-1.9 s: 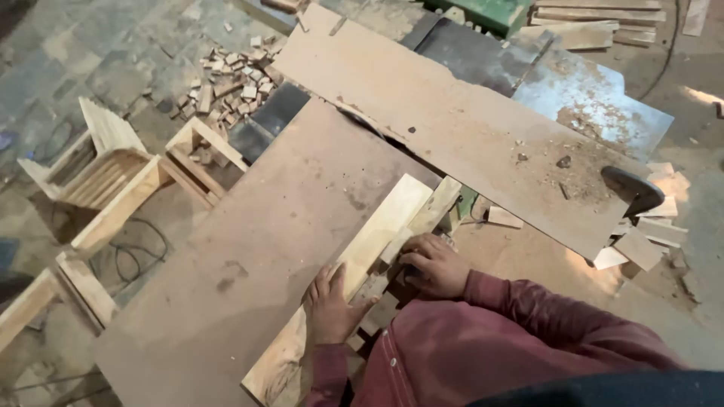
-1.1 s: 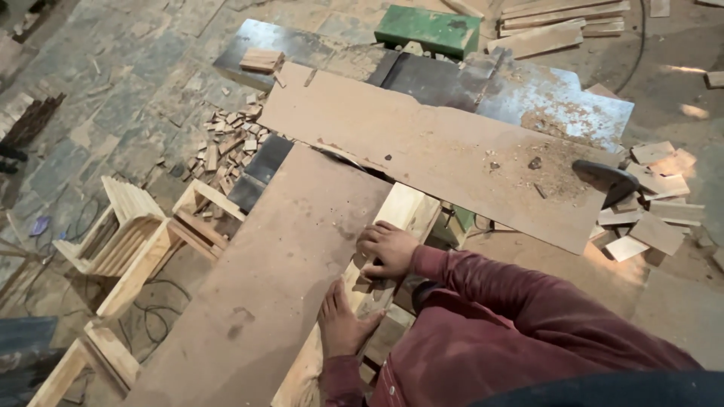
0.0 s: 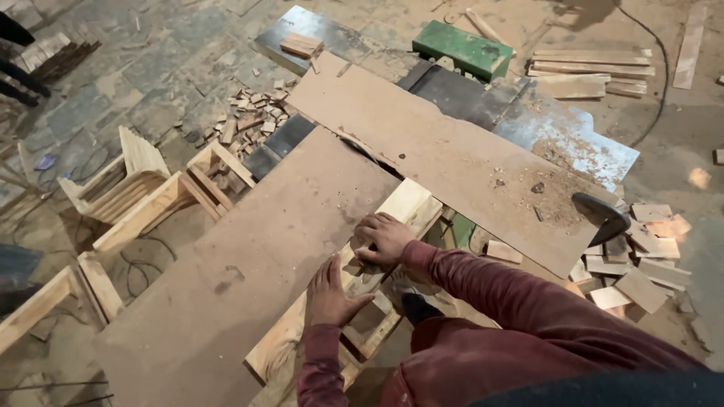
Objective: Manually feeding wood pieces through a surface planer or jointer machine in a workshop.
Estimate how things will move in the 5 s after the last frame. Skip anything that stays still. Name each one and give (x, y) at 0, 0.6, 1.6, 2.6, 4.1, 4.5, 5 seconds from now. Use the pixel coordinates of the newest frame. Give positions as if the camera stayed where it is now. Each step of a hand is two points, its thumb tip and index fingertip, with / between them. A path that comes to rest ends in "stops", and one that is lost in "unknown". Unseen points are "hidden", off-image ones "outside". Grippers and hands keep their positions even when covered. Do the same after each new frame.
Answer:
pale wooden plank: (339, 277) (342, 273) (318, 233) (348, 265) (410, 196) (437, 158) (447, 158)
sliding board sled with wooden fence: (255, 283) (263, 257) (254, 232) (238, 261) stops
left hand: (372, 296)/(335, 252) (375, 292)/(333, 257) (347, 250)/(312, 228) (345, 283)/(334, 268) (343, 256)/(342, 249) (364, 223)/(361, 215) (369, 260)/(355, 247)
right hand: (357, 253)/(357, 231) (363, 251)/(362, 227) (332, 213)/(334, 195) (416, 252)/(414, 231) (403, 237)/(371, 208) (400, 217)/(381, 193) (386, 216)/(386, 199)

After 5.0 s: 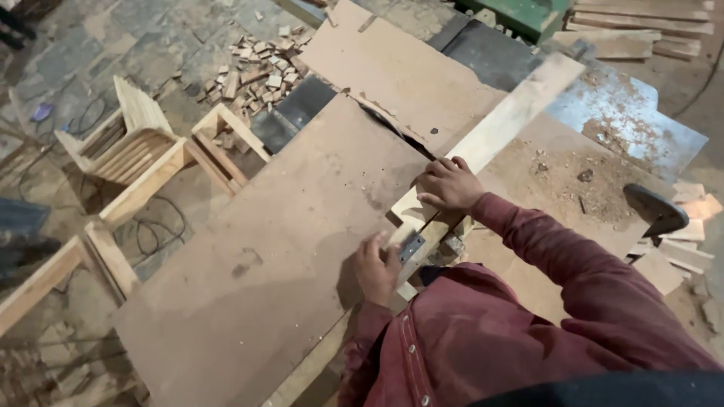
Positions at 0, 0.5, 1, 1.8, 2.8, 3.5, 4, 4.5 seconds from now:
pale wooden plank: (489, 138) (489, 128) (492, 127) (493, 130) (488, 145) (441, 63) stops
sliding board sled with wooden fence: (271, 258) (271, 258) (271, 258) (287, 266) (273, 220) (272, 263) (284, 259) (294, 242)
short wooden block: hidden hidden hidden hidden hidden (410, 188) (412, 195) (451, 178)
left hand: (402, 247)/(386, 233) (392, 242)/(384, 236) (392, 244)/(384, 240) (395, 247)/(390, 243) (376, 313)/(350, 293) (356, 287)/(321, 279) stops
right hand: (421, 200)/(420, 180) (420, 190)/(421, 172) (422, 187)/(427, 173) (408, 214)/(409, 187) (397, 227)/(396, 199) (377, 218)/(377, 193) (409, 238)/(391, 199) (471, 189)/(459, 158)

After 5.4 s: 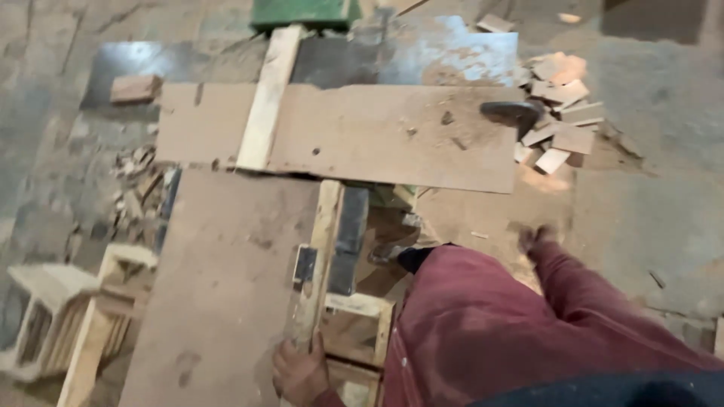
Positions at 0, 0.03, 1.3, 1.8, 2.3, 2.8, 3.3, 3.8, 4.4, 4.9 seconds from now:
pale wooden plank: (269, 98) (269, 98) (299, 112) (376, 137) (404, 155) (344, 193) (337, 195) (352, 194) (339, 203) (336, 207)
sliding board sled with wooden fence: (226, 305) (227, 311) (210, 346) (204, 372) (221, 389) (221, 404) (215, 396) (215, 396) (215, 396) (222, 371)
left hand: (314, 331)/(289, 343) (312, 333)/(286, 345) (312, 347)/(285, 363) (319, 319)/(290, 326) (342, 339)/(309, 341) (340, 345)/(311, 351) (339, 346)/(312, 353) (340, 342)/(313, 350) (343, 344)/(317, 348) (345, 368)/(318, 363)
right hand: (540, 225)/(530, 228) (546, 213)/(538, 218) (306, 138)/(274, 129) (385, 169)/(349, 154) (404, 177)/(375, 161) (350, 218)/(321, 217) (351, 225)/(316, 217) (332, 244)/(311, 232) (315, 281)/(310, 261) (322, 307)/(304, 268)

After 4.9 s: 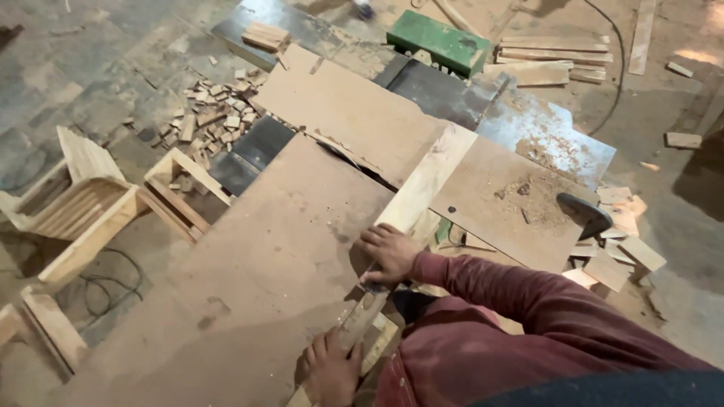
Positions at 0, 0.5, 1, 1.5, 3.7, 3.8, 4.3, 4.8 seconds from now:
pale wooden plank: (419, 192) (413, 191) (365, 132) (338, 118) (338, 118) (338, 118) (331, 122) (368, 133)
sliding board sled with wooden fence: (243, 296) (233, 296) (170, 298) (199, 269) (265, 265) (237, 273) (215, 281) (204, 273)
short wooden block: hidden hidden (324, 197) (341, 195) hidden hidden hidden hidden
left hand: (358, 345)/(334, 328) (361, 345)/(333, 333) (301, 303)/(268, 304) (311, 295)/(279, 294) (321, 334)/(295, 327) (317, 329)/(289, 333) (319, 330)/(291, 333) (309, 323)/(284, 326)
right hand: (364, 278)/(358, 236) (363, 261)/(353, 244) (297, 230)/(290, 217) (318, 227)/(307, 210) (549, 197)/(546, 178) (494, 183)/(484, 168) (346, 143)/(325, 115) (381, 156)/(368, 121)

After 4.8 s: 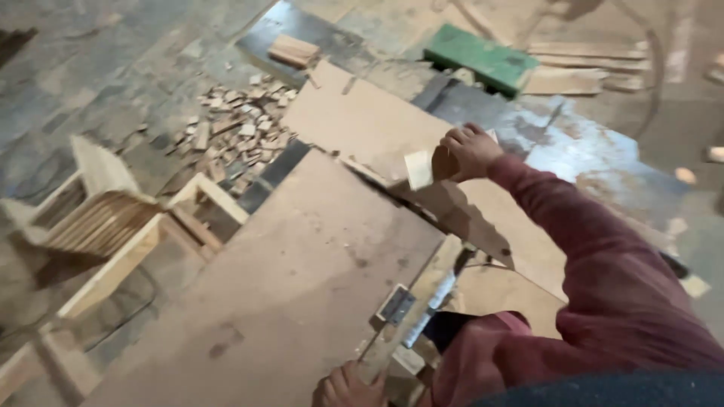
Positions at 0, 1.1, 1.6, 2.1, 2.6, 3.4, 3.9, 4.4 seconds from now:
pale wooden plank: (447, 161) (501, 211) (442, 242) (446, 245) (440, 249) (405, 250) (413, 252) (447, 253)
sliding board sled with wooden fence: (271, 305) (274, 336) (271, 344) (281, 335) (277, 324) (245, 353) (267, 318) (257, 339)
left hand: (380, 363)/(354, 365) (389, 364)/(358, 368) (399, 368)/(366, 368) (399, 364)/(368, 366) (395, 366)/(366, 365) (373, 355)/(334, 355) (378, 353)/(342, 354) (372, 355)/(339, 352)
right hand: (454, 183)/(442, 146) (493, 240)/(464, 202) (420, 272)/(414, 260) (405, 276)/(397, 254) (397, 297)/(396, 261) (371, 290)/(365, 261) (387, 282)/(374, 259) (464, 233)/(462, 226)

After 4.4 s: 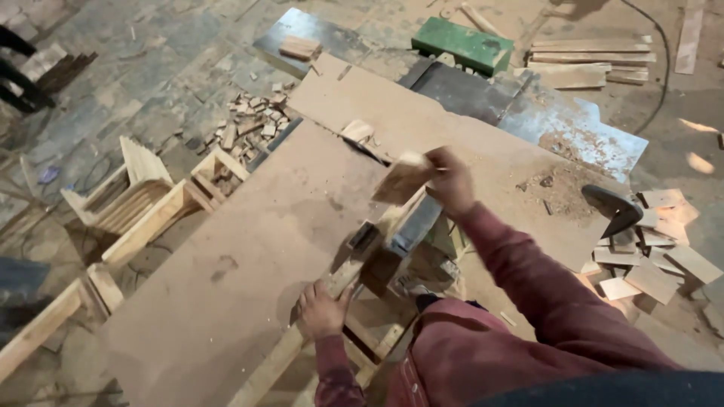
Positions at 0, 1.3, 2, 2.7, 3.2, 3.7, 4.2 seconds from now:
pale wooden plank: (404, 179) (315, 225) (367, 104) (388, 234) (614, 173) hidden hidden
sliding board sled with wooden fence: (249, 271) (266, 248) (281, 235) (263, 259) stops
left hand: (349, 287)/(320, 285) (322, 218)/(301, 196) (362, 98)/(351, 86) (371, 248)/(367, 246) (362, 318)/(340, 312) unknown
right hand: (426, 169)/(424, 162) (376, 258)/(372, 250) (380, 249)/(372, 240) (425, 240)/(387, 242) (594, 209)/(594, 210) (590, 342)/(580, 343) (624, 263)/(623, 269)

